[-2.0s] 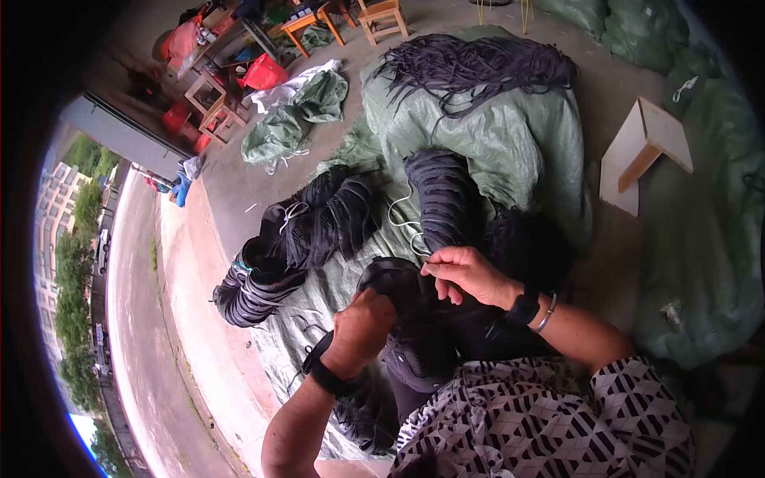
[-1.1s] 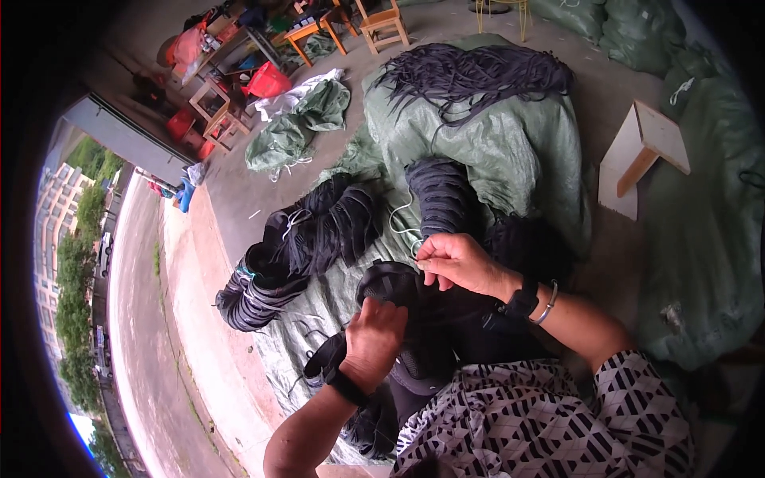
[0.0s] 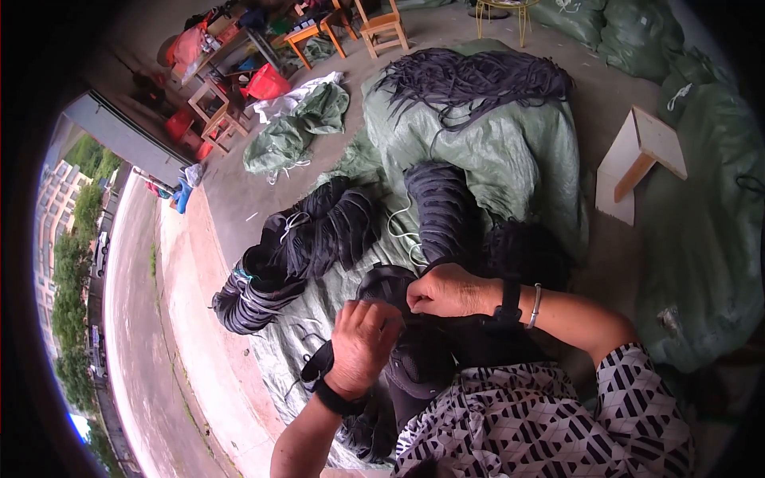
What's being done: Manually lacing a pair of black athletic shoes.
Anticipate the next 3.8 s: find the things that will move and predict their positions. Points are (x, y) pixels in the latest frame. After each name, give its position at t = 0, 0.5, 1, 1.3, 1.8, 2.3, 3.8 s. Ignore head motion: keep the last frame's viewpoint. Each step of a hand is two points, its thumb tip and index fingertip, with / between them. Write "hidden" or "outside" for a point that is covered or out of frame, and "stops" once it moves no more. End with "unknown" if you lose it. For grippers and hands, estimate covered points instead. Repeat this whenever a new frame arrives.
left hand: (396, 324)/(393, 313) (385, 324)/(379, 323) (386, 330)/(381, 326) (384, 330)/(381, 326) (382, 328)/(380, 324) (385, 326)/(379, 324) (370, 330)/(368, 324)
right hand: (417, 307)/(417, 304) (406, 312)/(410, 305) (408, 312)/(411, 307) (410, 316)/(413, 313) (404, 311)/(407, 308) (404, 315)/(409, 315) (409, 276)/(415, 274)

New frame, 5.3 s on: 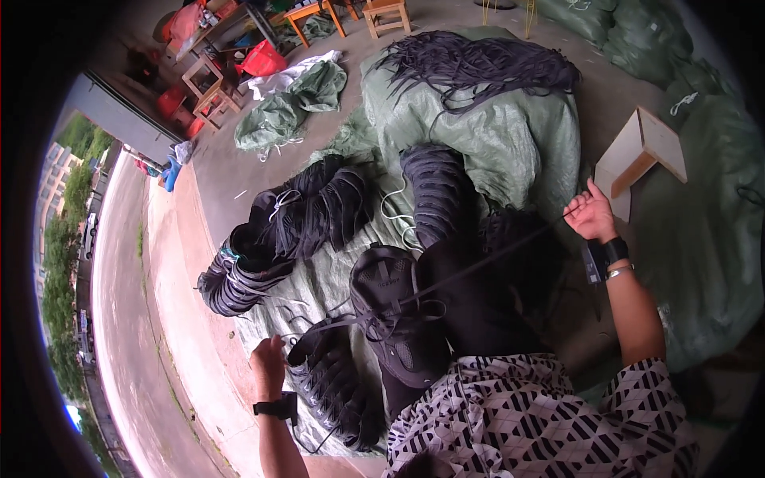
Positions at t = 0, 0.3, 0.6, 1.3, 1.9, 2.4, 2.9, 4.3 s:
black shoelace: (400, 306) (401, 312) (399, 314) (397, 312) (386, 315) (384, 311) (395, 309) (394, 311)
left hand: (277, 337)/(283, 348) (392, 333)/(385, 321) (375, 311)/(363, 326) (371, 330)/(360, 324) (303, 307)/(306, 307) (254, 332)/(258, 323) (285, 343)/(281, 328) (366, 322)/(373, 333)
right hand: (588, 175)/(589, 196) (457, 261)/(454, 261) (427, 303)/(430, 295) (453, 286)/(447, 278) (436, 318)/(434, 312) (425, 290)/(432, 282) (537, 235)/(533, 211) (426, 296)/(434, 293)

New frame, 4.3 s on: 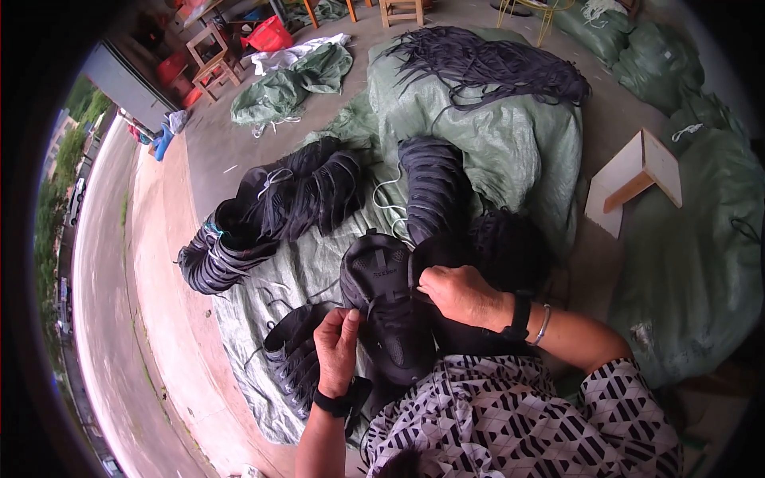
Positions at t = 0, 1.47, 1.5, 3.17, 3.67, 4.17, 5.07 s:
black shoelace: (386, 302) (385, 303) (385, 301) (410, 295) (407, 304) (397, 292) (385, 287)
left hand: (355, 312)/(361, 324) (360, 318)/(362, 299) (361, 318)/(363, 299) (396, 302)/(396, 293) (420, 301)/(401, 300) (350, 308)/(354, 294) (385, 307)/(369, 299)
right hand: (420, 289)/(429, 287) (430, 296)/(419, 282) (431, 296)/(420, 282) (426, 297)/(434, 285) (614, 116)/(585, 208) (518, 179)/(519, 187) (413, 228)/(421, 236)

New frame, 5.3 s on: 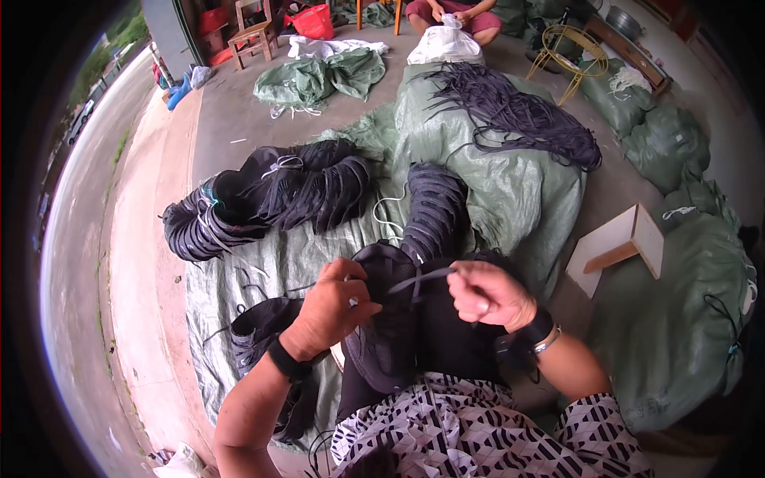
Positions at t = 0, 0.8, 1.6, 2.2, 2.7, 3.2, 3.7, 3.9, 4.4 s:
black shoelace: (397, 290) (458, 301) (381, 313) (387, 314) (381, 312) (383, 309) (388, 309) (383, 310) (382, 307)
left hand: (373, 313)/(363, 304) (423, 280)/(427, 298) (207, 286)/(216, 285) (346, 308)/(350, 316) (352, 301)/(354, 314) (357, 301)/(355, 301) (357, 298)/(360, 282) (360, 312)/(359, 296) (381, 252)/(376, 268)
right hand: (465, 266)/(463, 282) (750, 208)/(753, 214) (504, 261)/(500, 253) (424, 294)/(429, 295) (425, 298)/(422, 299) (421, 298)/(421, 298) (420, 299)/(418, 291) (421, 298)/(420, 295) (405, 303)/(410, 295)

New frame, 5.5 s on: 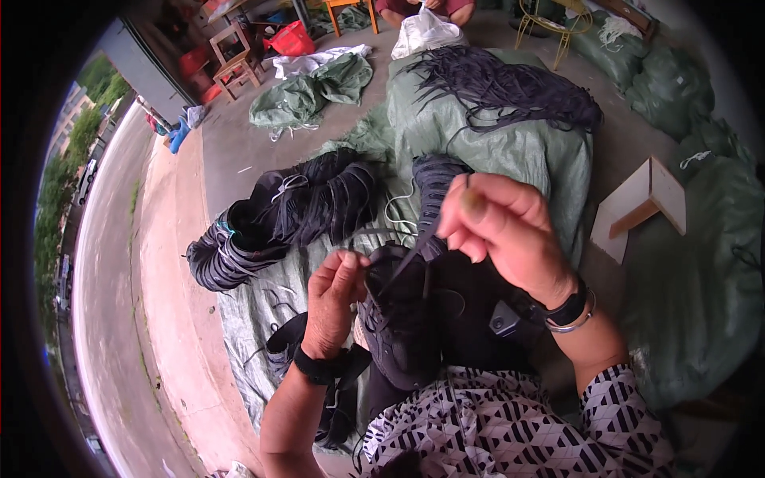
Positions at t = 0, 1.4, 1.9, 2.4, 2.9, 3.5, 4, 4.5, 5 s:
black shoelace: (393, 287) (397, 309) (393, 310) (392, 310) (394, 311) (397, 310) (390, 312) (391, 307) (397, 302)
left hand: (353, 262)/(368, 271) (375, 314)/(359, 305) (278, 277)/(288, 271) (296, 278)/(287, 253) (344, 296)/(356, 298) (356, 289)/(365, 304) (354, 291)/(367, 306) (353, 291)/(366, 306) (348, 293)/(363, 305)
right hand: (479, 199)/(461, 228) (433, 290)/(433, 289) (432, 285)/(428, 275) (423, 291)/(428, 286) (428, 257)/(434, 253) (411, 263)/(420, 261) (409, 315)/(427, 305) (417, 292)/(423, 299) (440, 281)/(448, 280)

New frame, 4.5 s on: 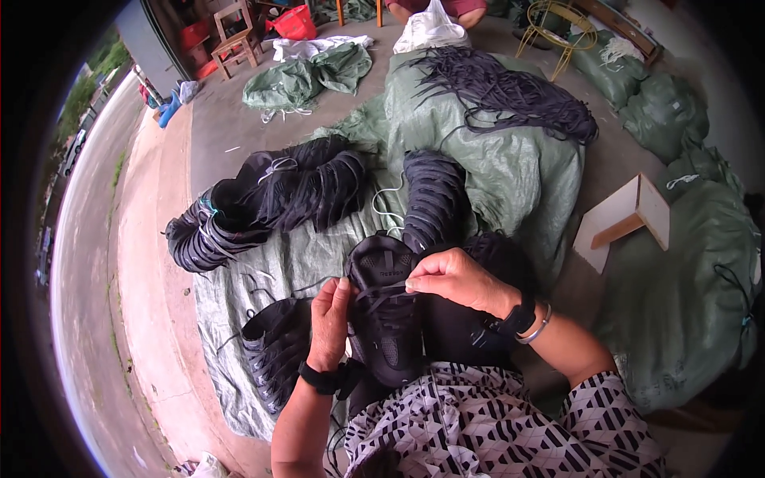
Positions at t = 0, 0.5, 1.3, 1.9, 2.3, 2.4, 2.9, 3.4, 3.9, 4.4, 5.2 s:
black athletic shoe upper: (384, 310) (385, 310) (386, 310) (387, 310) (385, 311) (382, 312) (381, 313) (382, 314) (385, 310) (376, 314) (346, 326)
black shoelace: (381, 298) (387, 293) (387, 295) (387, 300) (384, 300) (381, 301) (374, 298) (375, 300) (392, 297) (371, 306) (304, 313)
left hand: (343, 278)/(355, 295) (337, 280)/(351, 294) (339, 281)/(352, 295) (340, 281)/(352, 293) (342, 284)/(354, 295) (343, 288)/(354, 299) (354, 286)/(353, 299) (359, 280)/(352, 291) (358, 284)/(358, 300) (334, 259)/(337, 254) (288, 280)/(306, 274)
right hand: (411, 283)/(415, 291) (433, 274)/(440, 274) (426, 255)/(414, 257) (440, 233)/(437, 227) (422, 292)/(426, 284) (420, 291)/(426, 285) (373, 275)/(372, 269) (373, 279)/(371, 272) (455, 237)/(459, 235) (408, 272)/(398, 260) (377, 229)/(370, 225)

